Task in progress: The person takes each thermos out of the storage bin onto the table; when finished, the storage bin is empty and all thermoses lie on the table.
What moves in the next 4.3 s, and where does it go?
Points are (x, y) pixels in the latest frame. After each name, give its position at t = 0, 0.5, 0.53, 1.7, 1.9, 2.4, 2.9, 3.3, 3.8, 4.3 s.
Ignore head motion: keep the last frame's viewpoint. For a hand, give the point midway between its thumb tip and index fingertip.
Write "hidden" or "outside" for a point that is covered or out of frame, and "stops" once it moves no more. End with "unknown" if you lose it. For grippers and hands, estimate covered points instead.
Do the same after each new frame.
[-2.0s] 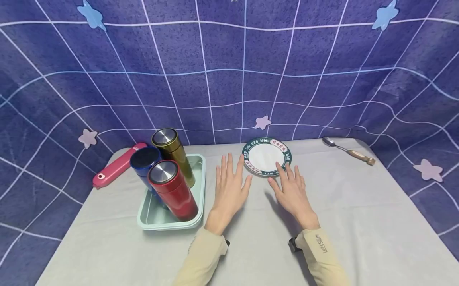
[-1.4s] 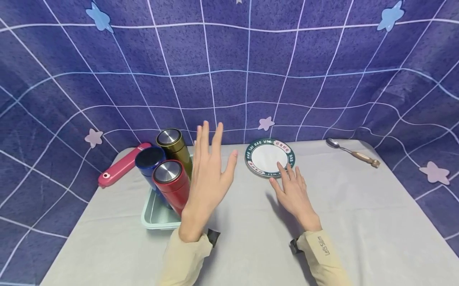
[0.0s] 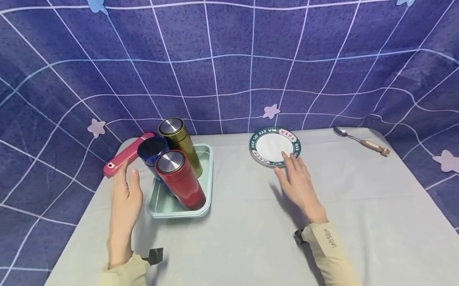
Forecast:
red thermos: (181, 180) (181, 180) (181, 180) (181, 180) (181, 180) (181, 180) (180, 178) (180, 180) (187, 171) (219, 155)
left hand: (126, 164) (138, 190) (139, 192) (151, 201) stops

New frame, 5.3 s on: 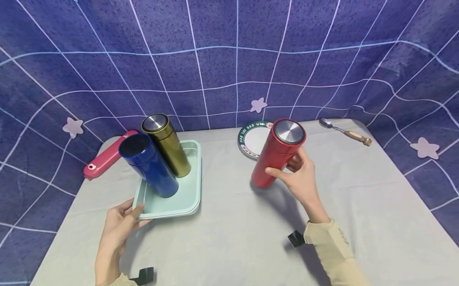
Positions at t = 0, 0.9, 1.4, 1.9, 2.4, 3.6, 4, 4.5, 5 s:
red thermos: (278, 154) (300, 156) stops
gold thermos: (167, 145) (167, 145) (167, 145) (167, 145) (167, 145) (167, 145) (167, 145) (167, 145) (164, 137)
right hand: (269, 157) (292, 157) (293, 158) (304, 161) (292, 180) (212, 151) (197, 143) (178, 139) (164, 136)

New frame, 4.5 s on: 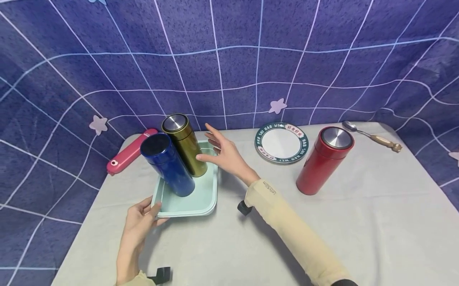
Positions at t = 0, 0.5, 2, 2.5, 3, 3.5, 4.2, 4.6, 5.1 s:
gold thermos: (185, 145) (185, 145) (194, 128) (211, 123) (245, 133) (267, 151) (271, 155) stops
right hand: (196, 140) (182, 136) (189, 124) (206, 123) (239, 135) (260, 150) (266, 152) (270, 152) (274, 169)

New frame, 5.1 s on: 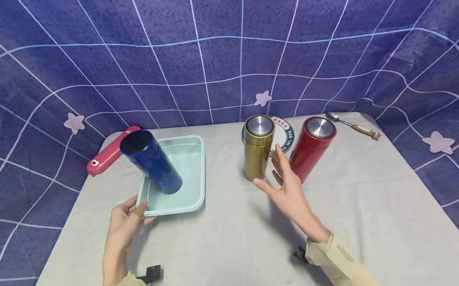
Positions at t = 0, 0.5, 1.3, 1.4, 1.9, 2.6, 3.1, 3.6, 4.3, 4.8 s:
blue thermos: (152, 161) (152, 161) (152, 161) (152, 161) (152, 161) (151, 163) (159, 162) (178, 153) (228, 159) (235, 171)
right hand: (260, 162) (242, 177) (200, 161) (194, 159) (166, 154) (141, 162) (148, 162) (169, 156) (218, 164) (226, 171)

